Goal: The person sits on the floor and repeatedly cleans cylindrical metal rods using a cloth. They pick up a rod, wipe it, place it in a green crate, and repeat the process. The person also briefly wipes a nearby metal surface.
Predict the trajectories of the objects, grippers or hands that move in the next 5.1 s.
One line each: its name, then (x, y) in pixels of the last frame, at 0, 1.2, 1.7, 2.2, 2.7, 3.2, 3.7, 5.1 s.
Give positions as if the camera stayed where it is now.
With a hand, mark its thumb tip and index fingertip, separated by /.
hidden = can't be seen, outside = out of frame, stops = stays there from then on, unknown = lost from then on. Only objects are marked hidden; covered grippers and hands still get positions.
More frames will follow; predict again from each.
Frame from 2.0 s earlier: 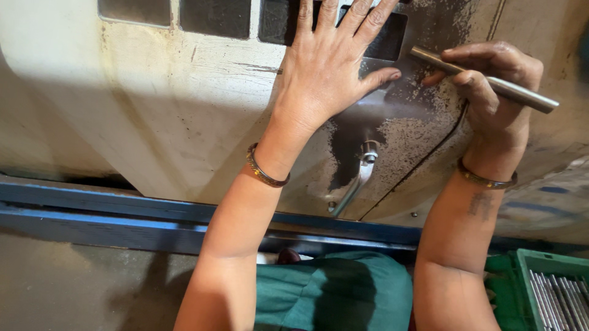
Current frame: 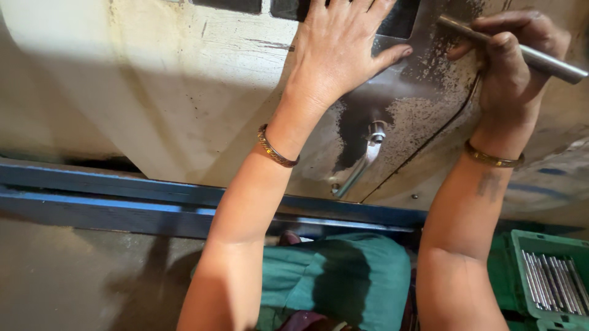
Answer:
dull steel rod: (513, 50) (514, 49) (511, 51) (511, 50) (511, 51) (511, 50) (510, 51) (483, 61)
left hand: (408, 49)/outside (408, 49)/outside (407, 48)/outside (406, 47)/outside (407, 48)/outside (406, 48)/outside (407, 47)/outside (403, 104)/(402, 55)
right hand: (500, 45)/(482, 31) (501, 43)/(480, 31) (499, 43)/(480, 30) (498, 44)/(479, 29) (497, 42)/(478, 31) (497, 42)/(479, 31) (497, 44)/(481, 30) (478, 21)/(486, 9)

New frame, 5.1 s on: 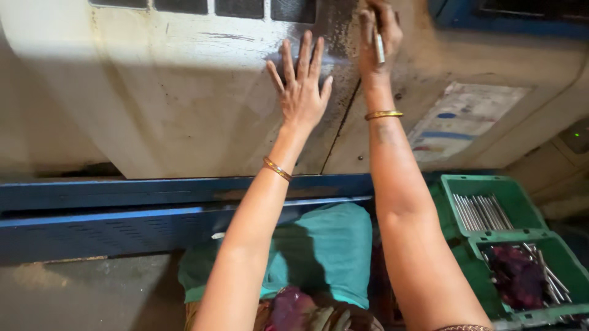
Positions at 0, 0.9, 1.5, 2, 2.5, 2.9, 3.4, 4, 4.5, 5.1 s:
cream sliding machine door: (216, 78) (218, 78) (162, 83) (92, 85) (35, 88) (9, 78) (12, 85) (14, 89) stops
dull steel rod: (377, 39) (381, 45) (379, 56) (393, 34) (266, 55) (235, 54) (262, 48) (235, 37) (227, 36) (213, 31)
shiny machined steel rod: hidden hidden hidden hidden (213, 31) (213, 31) (242, 43) (225, 55) (245, 40) (212, 36)
left hand: (332, 78)/(320, 39) (318, 100)/(336, 72) (259, 106)/(283, 72) (186, 104)/(201, 76) (139, 106)/(144, 79) (122, 106)/(127, 81) stops
right hand: (366, 11)/(370, 3) (370, 25)/(379, 14) (368, 30)/(376, 20) (394, 13)/(372, 15) (252, 24)/(243, 34) (227, 29)/(222, 25) (275, 30)/(254, 27) (249, 18)/(227, 31) (238, 29)/(253, 29) (200, 23)/(231, 21)

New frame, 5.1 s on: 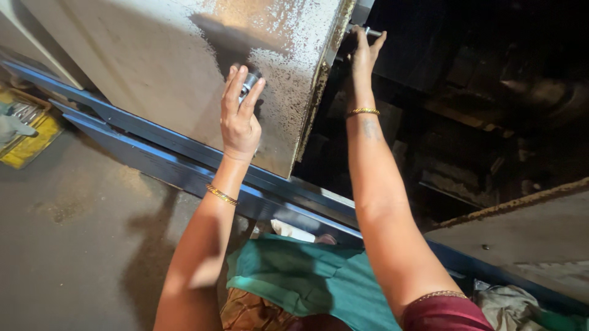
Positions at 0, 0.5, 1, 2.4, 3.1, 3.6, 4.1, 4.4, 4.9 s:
cream sliding machine door: (168, 46) (168, 46) (169, 45) (165, 52) (175, 57) (236, 67) (331, 89) (365, 99) (354, 122)
shiny machined steel rod: (364, 39) (362, 42) (361, 44) hidden hidden outside outside outside outside
left hand: (248, 99)/(263, 81) (249, 98)/(264, 81) (247, 100)/(263, 81) (236, 109)/(235, 85) (258, 115)/(258, 99) (324, 148)/(327, 135) (397, 195)/(405, 188) (424, 210)/(435, 203) (422, 212)/(434, 200)
right hand: (358, 20)/(391, 23) (356, 35)/(392, 23) (351, 39)/(390, 25) unknown

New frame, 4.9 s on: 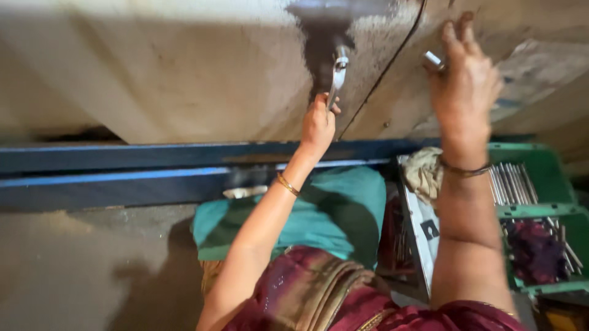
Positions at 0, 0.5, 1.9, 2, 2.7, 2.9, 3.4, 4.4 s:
cream sliding machine door: (230, 53) (245, 92) stops
shiny machined steel rod: (435, 62) hidden hidden hidden (345, 192) (393, 191) (427, 234) (345, 209)
black notched gauge plate: (430, 229) (430, 229) (430, 229) (430, 229) (430, 229) (430, 229) (389, 221) (325, 209)
left hand: (327, 112)/(331, 98) (292, 213)/(299, 196) (345, 196)/(333, 192) (342, 193)/(332, 193) (337, 195)/(340, 188) (346, 212)/(352, 202) (359, 224)/(366, 220) (321, 193)/(326, 204)

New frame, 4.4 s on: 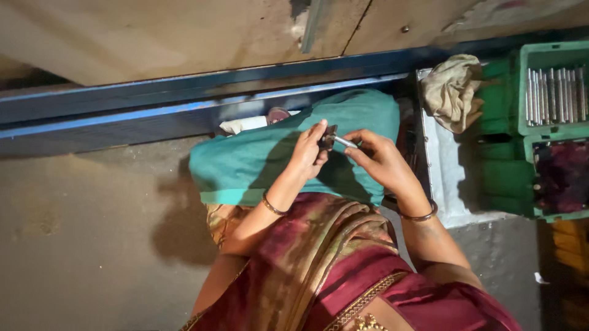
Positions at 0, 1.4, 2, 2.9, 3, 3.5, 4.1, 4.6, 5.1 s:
shiny machined steel rod: (347, 143) (339, 146) (336, 147) (370, 130) (392, 124) (457, 152) (565, 80) hidden hidden
black notched gauge plate: (328, 138) (323, 144) (325, 143) (351, 147) (367, 142) (437, 156) (444, 154) stops
left hand: (323, 122)/(328, 133) (322, 117)/(325, 134) (323, 117)/(326, 135) (345, 130)/(351, 135) (353, 132)/(358, 129) (380, 138)/(387, 137) stops
right hand: (347, 151)/(345, 140) (340, 153)/(338, 147) (338, 148)/(336, 151) (363, 143)/(365, 133) (383, 140)/(386, 130) (446, 155)/(454, 151) (558, 70)/(571, 59) (545, 90)/(541, 80) (449, 78)/(479, 51)

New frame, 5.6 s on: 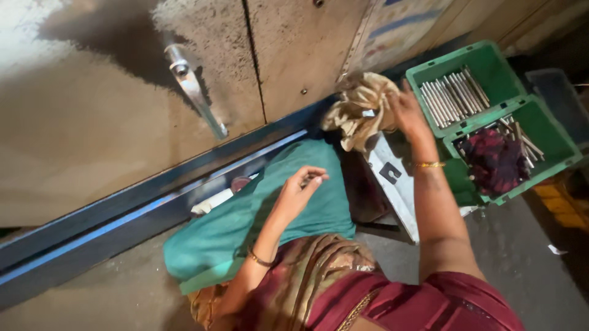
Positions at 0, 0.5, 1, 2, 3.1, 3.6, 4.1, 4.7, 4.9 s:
beige rag: (362, 109) (291, 173) (287, 177) (346, 148) (373, 124) stops
dark purple and pink cloth: (494, 161) (494, 161) (494, 161) (494, 161) (484, 145) (320, 184) (307, 185) (284, 188) (283, 190)
dull steel rod: hidden hidden hidden hidden hidden hidden hidden (441, 129) (345, 146)
left hand: (320, 180)/(323, 173) (304, 170)/(296, 142) (291, 165)/(293, 146) (322, 190)/(317, 163) (336, 196)/(339, 174) (322, 174)/(323, 163) (290, 188)/(290, 182) (275, 187)/(252, 165) (250, 184)/(248, 181)
right hand: (387, 94)/(384, 94) (335, 172)/(307, 145) (289, 177)/(291, 147) (357, 133)/(353, 126) (498, 138)/(506, 132) (472, 135)/(475, 129) (468, 142)/(474, 140) (453, 119)/(456, 106) (349, 142)/(349, 133)

